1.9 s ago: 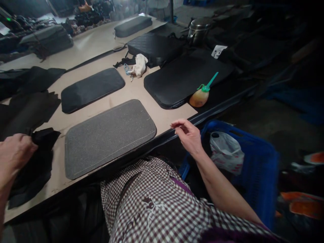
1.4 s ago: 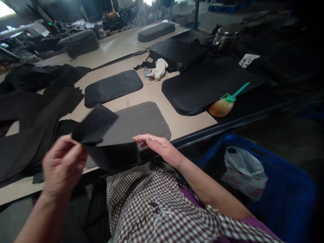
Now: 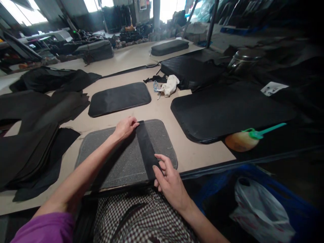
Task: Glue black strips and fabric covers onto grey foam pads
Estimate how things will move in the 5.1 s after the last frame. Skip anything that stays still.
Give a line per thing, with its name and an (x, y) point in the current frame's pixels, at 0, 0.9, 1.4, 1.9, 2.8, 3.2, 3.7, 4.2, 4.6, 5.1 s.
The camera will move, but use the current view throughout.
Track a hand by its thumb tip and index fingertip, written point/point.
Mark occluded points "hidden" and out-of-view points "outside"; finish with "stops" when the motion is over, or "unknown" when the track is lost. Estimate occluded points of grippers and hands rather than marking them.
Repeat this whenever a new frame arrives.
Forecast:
black fabric strip: hidden hidden hidden hidden (27, 133) (95, 194) (102, 200) (101, 165) (102, 158) (101, 157)
left hand: (138, 124)/(136, 126) (140, 126)/(139, 128) (141, 133)/(139, 130) (64, 145)/(70, 147) (20, 147)/(20, 146) (75, 199)/(80, 195) (89, 183)/(97, 181) (98, 138)/(98, 140) (104, 130)/(104, 132) (104, 131)/(106, 130)
right hand: (155, 166)/(154, 157) (149, 169)/(150, 164) (147, 173)/(149, 172) (140, 176)/(145, 169) (131, 190)/(131, 181) (103, 189)/(101, 181) (101, 187)/(105, 190) (106, 174)/(108, 162) (100, 171)/(100, 165) (98, 173)/(100, 167)

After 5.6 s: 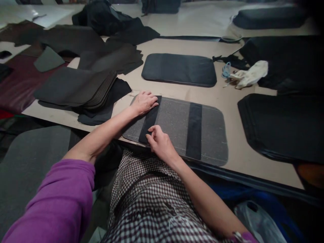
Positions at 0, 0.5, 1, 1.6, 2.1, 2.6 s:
black fabric cover sheet: (286, 127) (286, 127) (286, 127) outside outside (307, 126)
left hand: (157, 105)/(155, 103) (158, 106)/(156, 103) (157, 104)/(153, 101) (184, 104)/(181, 101) (239, 121)/(230, 117) (284, 117)/(257, 113)
right hand: (149, 135)/(149, 133) (148, 138)/(146, 139) (227, 137)/(225, 130) (285, 134)/(275, 132) (308, 129)/(293, 127) (269, 129)/(260, 128)

